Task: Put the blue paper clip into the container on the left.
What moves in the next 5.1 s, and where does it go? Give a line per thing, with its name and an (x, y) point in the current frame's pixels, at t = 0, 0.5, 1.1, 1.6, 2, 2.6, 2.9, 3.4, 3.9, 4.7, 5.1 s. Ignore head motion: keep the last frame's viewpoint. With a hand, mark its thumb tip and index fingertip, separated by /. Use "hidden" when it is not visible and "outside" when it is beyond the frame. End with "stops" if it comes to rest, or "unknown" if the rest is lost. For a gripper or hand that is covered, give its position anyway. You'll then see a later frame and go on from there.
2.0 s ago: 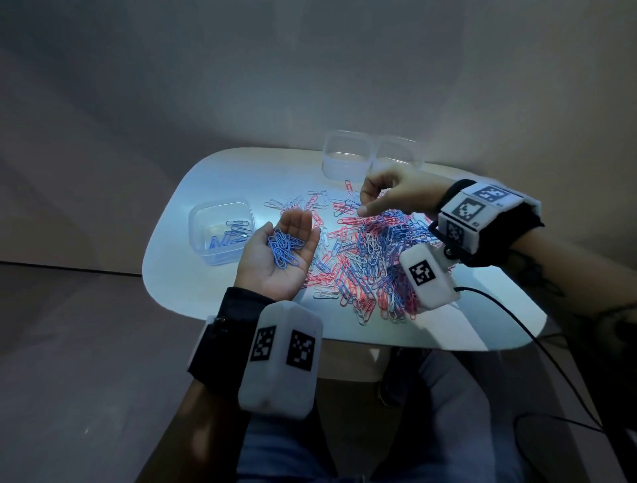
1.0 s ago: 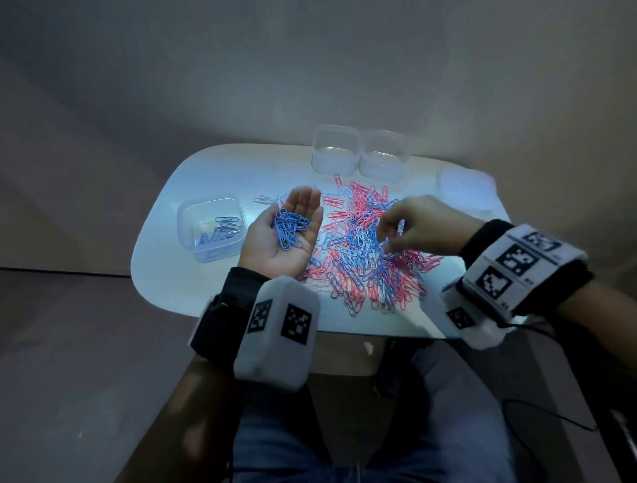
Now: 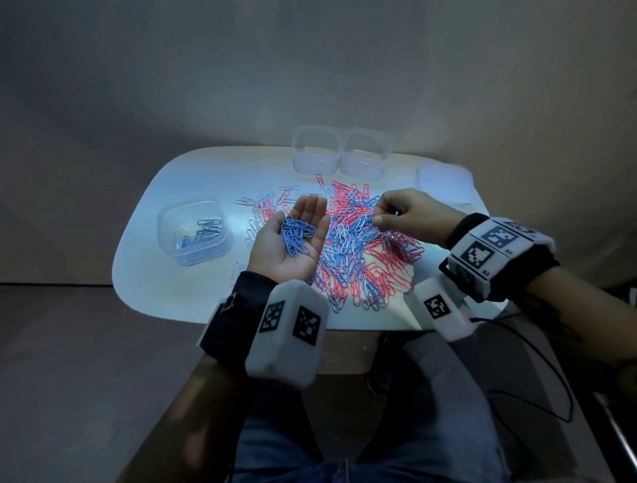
bunch of blue paper clips: (297, 235) (307, 233) (313, 232) (328, 234) (320, 227) (204, 196) (212, 222) stops
left hand: (286, 208)/(311, 198) (296, 207)/(326, 197) (299, 203)/(332, 190) (329, 204)/(363, 204) (313, 198)/(347, 186) (204, 165)/(197, 184) (209, 192)/(213, 202) (218, 227)/(215, 230) (371, 276)/(367, 231) (359, 254)/(368, 235) (357, 251)/(366, 245)
right hand: (371, 221)/(375, 222) (361, 209)/(366, 205) (397, 211)/(384, 213) (344, 229)/(336, 219) (347, 175)/(346, 164) (243, 207)/(239, 210) (287, 206)/(282, 209) (362, 230)/(363, 223) (377, 252)/(364, 217) (372, 220)/(371, 206) (368, 234)/(367, 213)

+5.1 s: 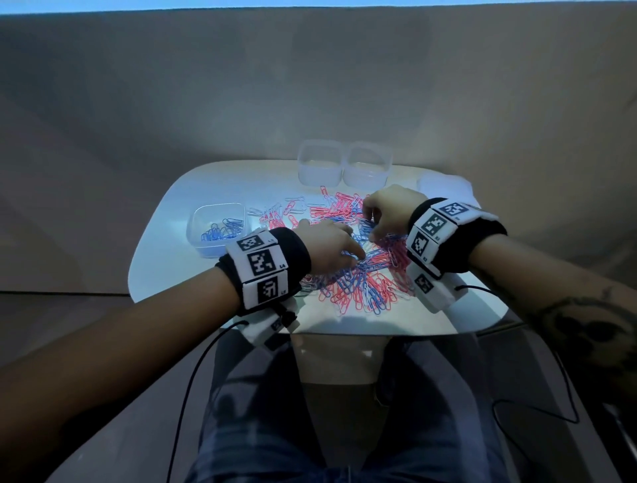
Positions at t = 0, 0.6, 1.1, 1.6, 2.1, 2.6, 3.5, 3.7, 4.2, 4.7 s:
bunch of blue paper clips: hidden (375, 219) (352, 213) (324, 231) (326, 239) (264, 256) (306, 240) (307, 244) (323, 240) (330, 243)
left hand: (359, 259)/(368, 253) (339, 214)/(350, 216) (318, 189)/(352, 192) (306, 199)/(341, 183) (319, 207)/(353, 197) (260, 225)/(283, 214) (302, 211)/(332, 201) (301, 217)/(330, 204) (313, 212)/(345, 205) (322, 211)/(360, 210)
right hand: (371, 242)/(369, 223) (377, 226)/(379, 221) (354, 221)/(358, 222) (358, 194)/(357, 185) (319, 209)/(322, 208) (378, 188)/(382, 190) (398, 232)/(403, 228) (390, 221)/(394, 217) (348, 220)/(340, 213) (343, 218)/(337, 210)

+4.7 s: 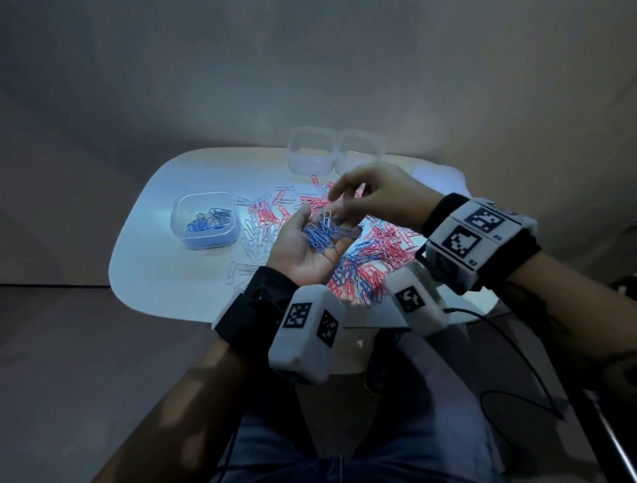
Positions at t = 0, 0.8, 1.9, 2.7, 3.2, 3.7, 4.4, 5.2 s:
bunch of blue paper clips: (320, 234) (314, 243) hidden hidden (336, 183) (356, 216) (298, 213) (284, 222)
left hand: (312, 200)/(351, 200) (319, 215)/(325, 216) (394, 213)/(387, 219) (375, 227)/(366, 219) (356, 171)/(354, 177) (359, 194)/(378, 194) (298, 180)/(302, 197) (288, 180)/(283, 202)
right hand: (334, 208)/(328, 200) (386, 202)/(383, 207) (440, 199)/(435, 210) (416, 227)/(427, 228) (403, 184)/(417, 189) (356, 187)/(354, 194) (376, 198)/(377, 201) (372, 205)/(374, 201)

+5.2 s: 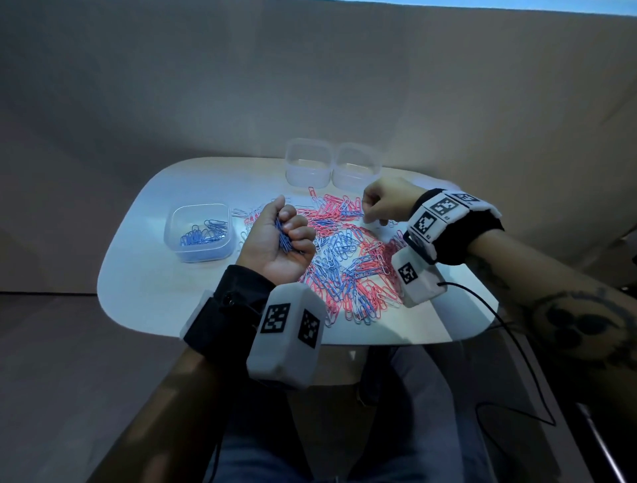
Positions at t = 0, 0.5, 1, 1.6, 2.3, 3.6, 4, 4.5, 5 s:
bunch of blue paper clips: (283, 237) (286, 239) (289, 242) (291, 253) (318, 244) (293, 250) (290, 251) (309, 249) (300, 241)
left hand: (286, 194)/(282, 218) (289, 196)/(285, 220) (291, 198)/(288, 222) (290, 213)/(290, 237) (305, 213)/(333, 212) (295, 206)/(291, 228) (292, 211)/(288, 230) (304, 218)/(319, 216) (294, 212)/(322, 205)
right hand: (370, 219)/(372, 215) (357, 221)/(357, 216) (350, 210)/(347, 207) (354, 214)/(362, 210) (318, 224)/(321, 216) (363, 210)/(359, 210) (360, 215)/(363, 210) (372, 212)/(380, 211) (299, 195)/(300, 191)

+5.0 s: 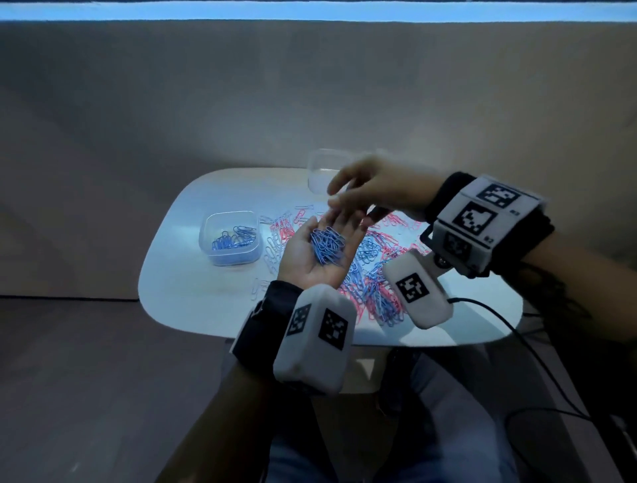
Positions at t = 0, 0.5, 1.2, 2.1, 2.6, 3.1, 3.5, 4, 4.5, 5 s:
bunch of blue paper clips: (326, 245) (190, 209) (236, 238) hidden hidden hidden hidden hidden hidden hidden
tangled white paper clips: hidden hidden hidden hidden hidden (372, 222) (370, 209) (389, 217) (374, 216) (338, 202)
left hand: (319, 217)/(346, 210) (188, 158)/(198, 180) (260, 209)/(260, 209) (304, 277)/(307, 278) (313, 253)/(306, 251) (306, 245)/(303, 247) (318, 238)/(330, 231) (348, 229)/(350, 228) (355, 229)/(363, 249) (323, 244)/(320, 266)
right hand: (326, 201)/(327, 198) (249, 249)/(235, 229) (268, 222)/(263, 218) (342, 260)/(330, 232) (351, 236)/(351, 233) (371, 207)/(372, 212) (370, 203)/(364, 205) (396, 209)/(395, 212) (383, 204)/(385, 205) (345, 191)/(336, 192)

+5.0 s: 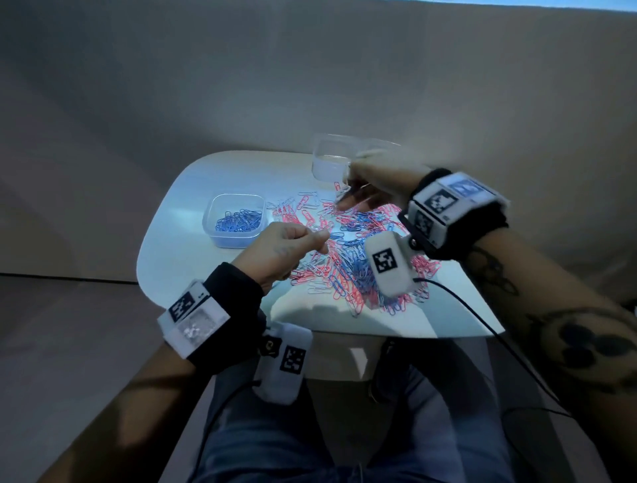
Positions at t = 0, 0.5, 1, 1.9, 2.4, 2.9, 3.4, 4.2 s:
bunch of blue paper clips: hidden hidden hidden hidden (324, 235) (329, 237) (344, 229) hidden
white paper clip: hidden hidden hidden hidden hidden (368, 209) (354, 210) hidden
left hand: (328, 232)/(324, 254) (315, 229)/(318, 250) (356, 240)/(338, 245) (341, 226)/(331, 236) (323, 200)/(340, 212) (315, 202)/(342, 210) (320, 207)/(355, 208) (273, 216)/(270, 231)
right hand: (351, 178)/(343, 179) (367, 232)/(358, 221) (380, 265)/(368, 223) (361, 238)/(365, 229) (372, 217)/(382, 215) (367, 216)/(366, 212) (350, 209)/(346, 214) (338, 215)/(332, 203)

